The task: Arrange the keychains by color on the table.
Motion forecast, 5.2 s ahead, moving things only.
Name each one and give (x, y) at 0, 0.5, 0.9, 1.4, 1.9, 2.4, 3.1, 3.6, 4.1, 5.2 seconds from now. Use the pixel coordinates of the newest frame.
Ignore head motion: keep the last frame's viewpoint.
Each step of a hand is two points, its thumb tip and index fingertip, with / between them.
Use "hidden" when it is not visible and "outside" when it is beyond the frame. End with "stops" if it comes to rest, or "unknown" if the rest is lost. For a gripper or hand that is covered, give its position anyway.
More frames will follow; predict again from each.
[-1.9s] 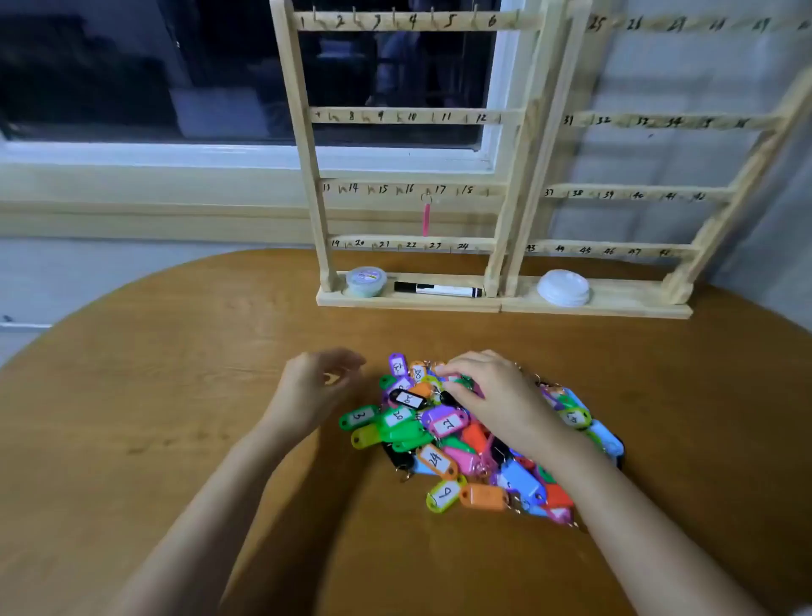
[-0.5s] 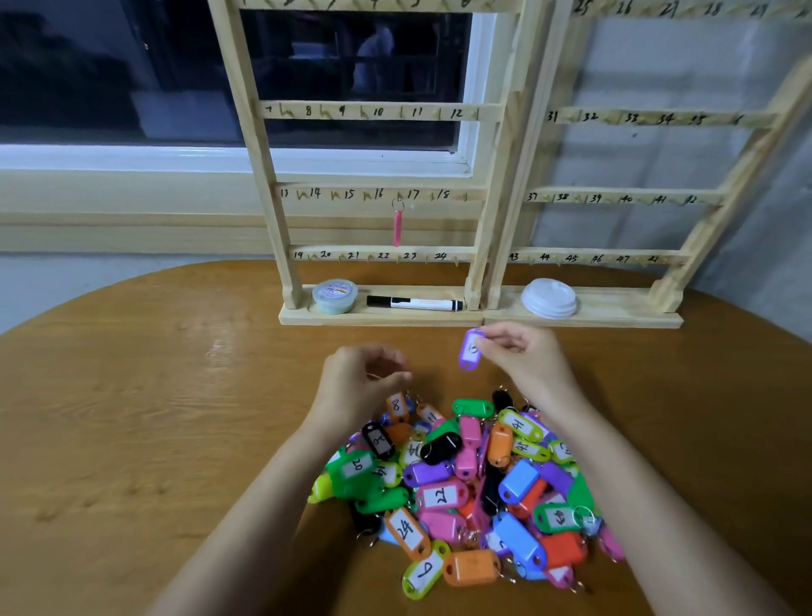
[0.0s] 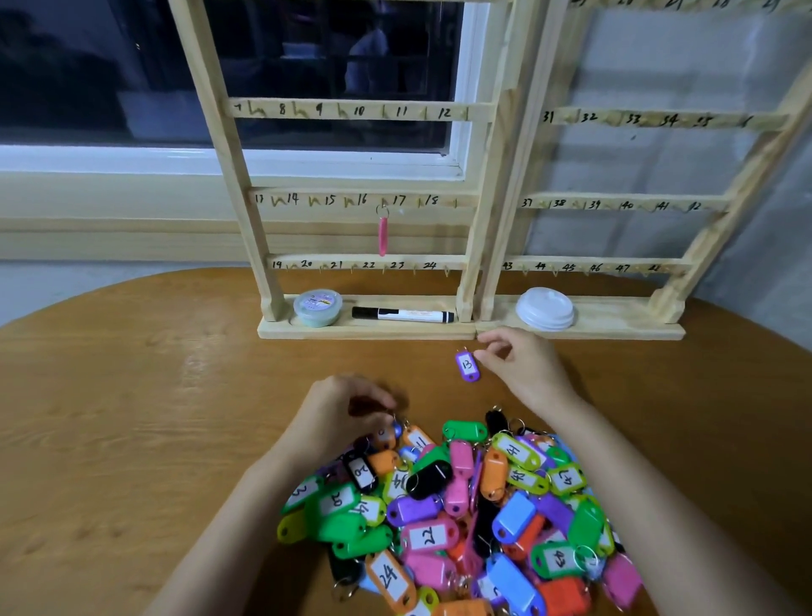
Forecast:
purple key tag 13: (467, 366) (479, 348) stops
orange key tag 8: (384, 436) (379, 436) (382, 436) (409, 421) (451, 393) (461, 387) (406, 368) (401, 351) stops
orange key tag 21: (383, 461) (383, 461) (383, 461) (383, 461) (391, 464) (381, 429) (320, 378) (326, 379) (321, 377) (331, 369)
blue key tag 9: hidden (390, 429) (390, 429) (390, 429) (390, 429) (390, 429) (390, 429) (390, 429) (384, 432) (432, 354)
left hand: (391, 421)/(397, 408) (373, 424)/(380, 402) (374, 436)/(387, 409) (396, 413)/(403, 379) (388, 479)/(396, 451) (384, 431)/(382, 427) (326, 382)/(319, 351) (323, 373)/(325, 364) (323, 377)/(320, 352) (335, 376)/(330, 378)
right hand: (477, 348)/(477, 338) (472, 374)/(466, 355) (419, 428)/(410, 412) (427, 423)/(416, 407) (460, 403)/(461, 399) (468, 401)/(467, 397) (410, 363)/(412, 357) (398, 366)/(390, 351) (381, 432)/(363, 400) (431, 345)/(432, 342)

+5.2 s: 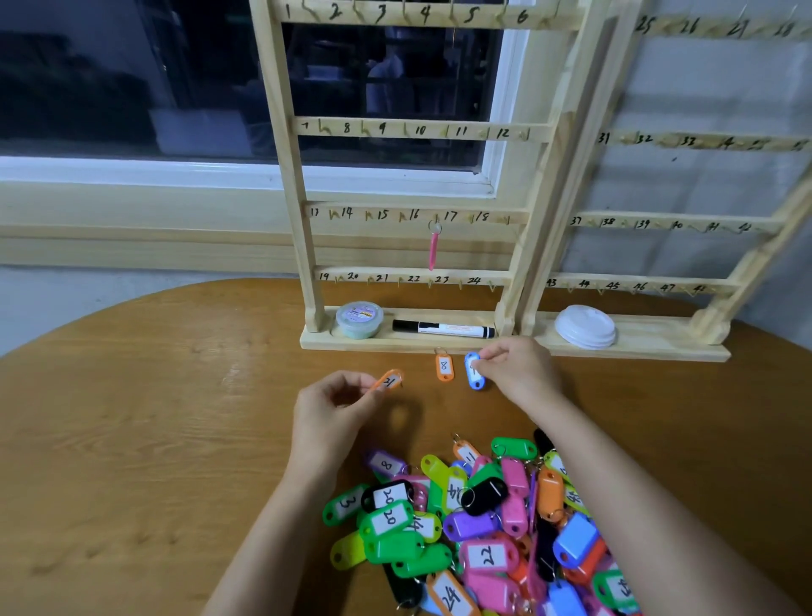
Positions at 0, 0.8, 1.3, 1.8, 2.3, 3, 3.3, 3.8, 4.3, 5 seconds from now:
purple key tag 13: (525, 369) (525, 369) (525, 369) (525, 369) (525, 369) (525, 369) (525, 369) (525, 369) (525, 369) (547, 368)
orange key tag 21: (387, 381) (461, 392) (612, 423) (652, 396) (635, 374) stops
orange key tag 11: (467, 453) (467, 453) (470, 435) (473, 417) (500, 402) (545, 432) (594, 427) (590, 424) (523, 377) (498, 376)
green key tag 10: (514, 448) (514, 448) (514, 448) (514, 448) (514, 448) (514, 448) (514, 448) (521, 446) (475, 416) (429, 407)
left hand: (385, 388)/(381, 390) (454, 410)/(447, 404) (462, 454)/(465, 434) (458, 402)/(456, 403) (499, 402)/(492, 373) (526, 430)/(528, 417) (494, 432)/(505, 427) (517, 447)/(524, 431) (475, 402)/(481, 401) (425, 398)/(427, 378)
right hand: (475, 360)/(475, 357) (466, 390)/(469, 385) (615, 426)/(616, 416) (657, 394)/(654, 388) (642, 368)/(641, 359) (559, 446)/(564, 442) (607, 439)/(603, 429) (603, 435)/(597, 426) (528, 375)/(531, 369) (551, 381)/(545, 374)

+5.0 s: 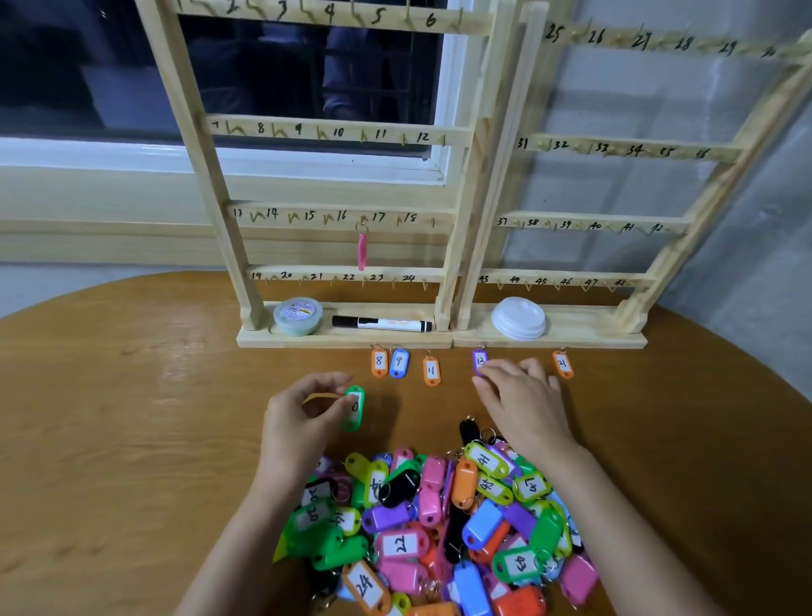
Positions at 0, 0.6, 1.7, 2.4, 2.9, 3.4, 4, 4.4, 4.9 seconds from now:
green key tag 10: (354, 408) (360, 408) (450, 420) (458, 396) (415, 362) stops
yellow key tag 15: (358, 466) (358, 466) hidden (358, 432) (343, 425) (380, 431) (403, 426) (432, 435) (477, 411)
left hand: (353, 398)/(353, 380) (354, 402)/(356, 384) (357, 477)/(377, 449) (354, 427)/(354, 406) (341, 416)/(338, 397) (362, 424)/(363, 413) (343, 442)/(343, 427) (312, 465)/(322, 447) (320, 460)/(316, 457)
right hand: (477, 375)/(476, 367) (437, 386)/(438, 365) (455, 431)/(454, 426) (459, 399)/(462, 396) (418, 356)/(423, 344) (404, 437)/(397, 429) (408, 430)/(408, 428) (439, 436)/(437, 437) (482, 415)/(481, 409)

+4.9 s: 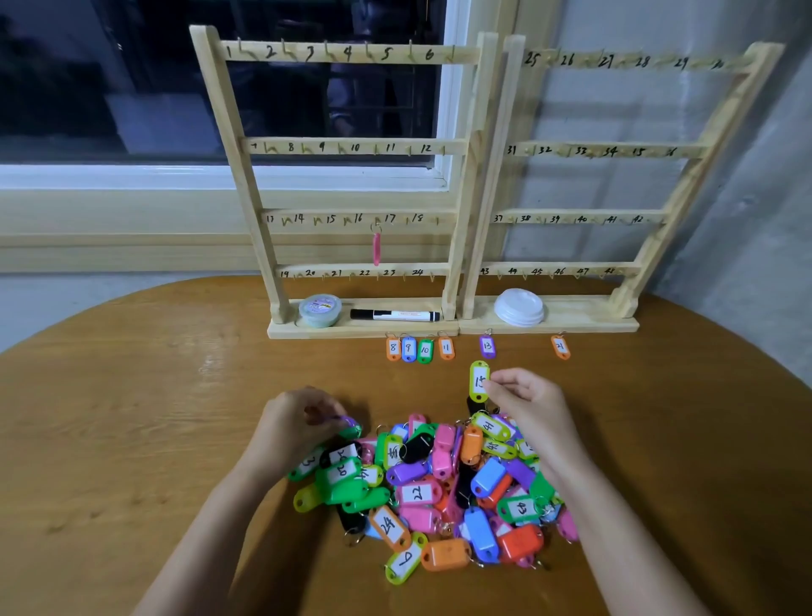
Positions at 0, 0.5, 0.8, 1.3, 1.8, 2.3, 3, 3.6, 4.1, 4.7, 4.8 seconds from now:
yellow key tag 15: (480, 381) (520, 349) stops
purple key tag 8: (345, 424) (377, 391) (393, 397) (412, 404) (419, 413) (437, 410) (430, 392) (396, 377) stops
green key tag 9: (349, 433) (349, 433) hidden hidden hidden (344, 428) (346, 399) (315, 405) (332, 399) (384, 416) (397, 414)
left hand: (345, 428)/(343, 423) (375, 399)/(376, 389) (393, 404)/(392, 392) (404, 411)/(403, 396) (390, 417)/(389, 408) (327, 432)/(339, 416) (339, 399)/(337, 403) (308, 406)/(308, 394) (324, 410)/(320, 406) (300, 434)/(299, 427) (296, 450)/(295, 437)
right hand: (485, 384)/(483, 379) (527, 344)/(527, 342) (524, 337)/(526, 334) (461, 415)/(455, 414) (424, 433)/(420, 432) (438, 429)/(437, 423) (438, 397)/(435, 393) (402, 369)/(404, 368) (385, 394)/(381, 395) (384, 421)/(386, 417) (397, 419)/(399, 414)

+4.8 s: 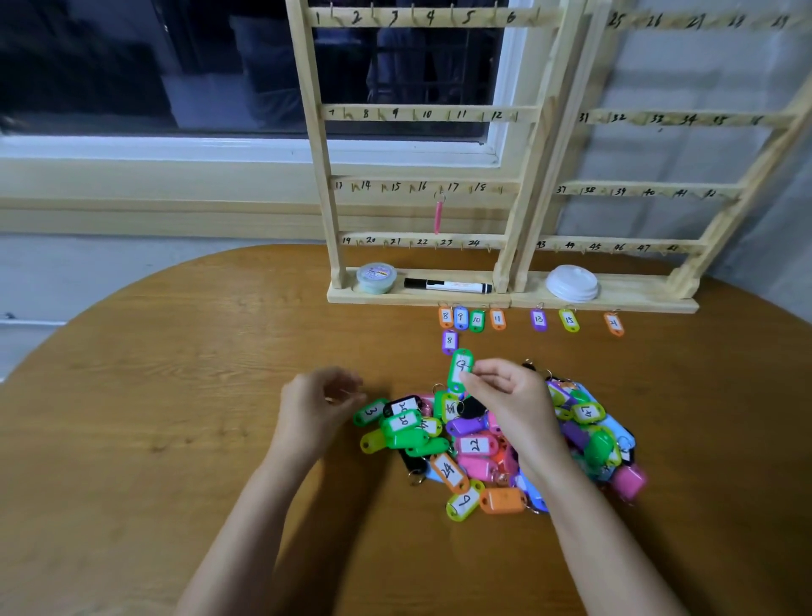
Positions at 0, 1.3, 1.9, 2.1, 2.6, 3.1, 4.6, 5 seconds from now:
green key tag 9: (461, 370) (466, 344) stops
green key tag 3: (370, 411) (390, 367) (423, 371) (445, 364) (434, 338) (373, 313) stops
black key tag 20: (403, 406) (403, 406) (403, 406) (403, 406) (387, 383) (336, 366) (509, 379) (529, 384)
left hand: (363, 398)/(362, 387) (386, 374)/(384, 363) (410, 382)/(408, 372) (397, 399)/(396, 389) (382, 388)/(384, 383) (332, 374)/(330, 368) (400, 393)/(401, 383) (415, 395)/(419, 378)
right hand: (461, 374)/(464, 369) (467, 331)/(476, 326) (428, 373)/(429, 368) (450, 366)/(450, 364) (439, 339)/(441, 335) (373, 311)/(375, 309) (513, 380)/(516, 377) (533, 387)/(534, 386)

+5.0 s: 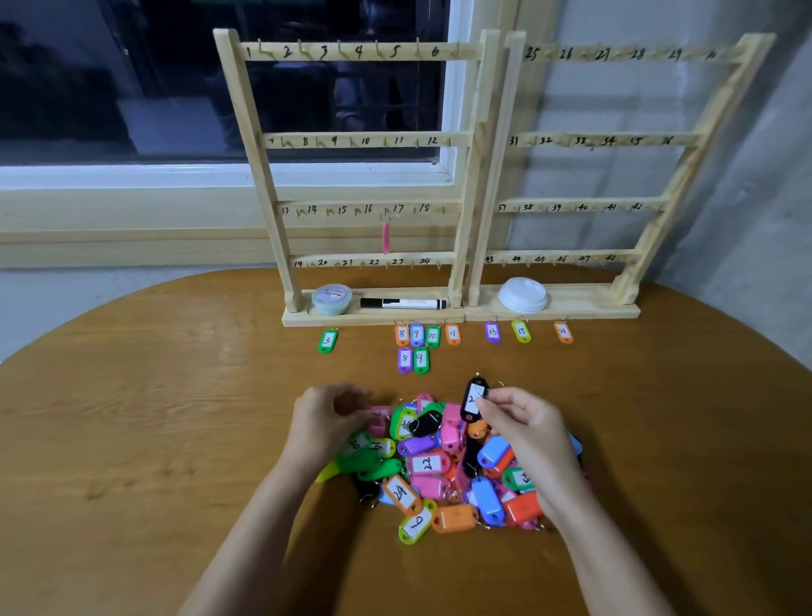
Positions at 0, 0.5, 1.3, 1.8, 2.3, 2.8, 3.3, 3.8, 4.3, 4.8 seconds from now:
orange key tag 21: (563, 331) (563, 331) (571, 327) (576, 324) (590, 325) (582, 326) stops
black key tag 20: (475, 399) (557, 361) (572, 326) (555, 335) (567, 328) stops
pink key tag 7: (377, 415) (406, 377) (446, 370) (444, 368) (447, 373) (447, 375) (440, 393) (423, 390) (468, 373) (461, 378)
pink key tag 13: hidden (376, 428) (376, 428) (376, 428) (376, 428) (376, 428) (376, 428) (376, 428) (376, 428) (362, 404)
left hand: (368, 417)/(371, 399) (402, 379)/(406, 351) (447, 374)/(453, 348) (446, 372)/(450, 347) (449, 378)/(453, 353) (449, 380)/(453, 355) (430, 387)/(432, 380) (413, 404)/(412, 400) (359, 412)/(359, 405) (373, 419)/(377, 405)
right hand: (479, 402)/(479, 401) (560, 365)/(560, 362) (579, 320)/(576, 323) (572, 336)/(571, 328) (565, 346)/(563, 333) (579, 341)/(580, 326) (501, 388)/(491, 386) (437, 398)/(431, 391) (477, 371)/(474, 369) (467, 376)/(462, 378)

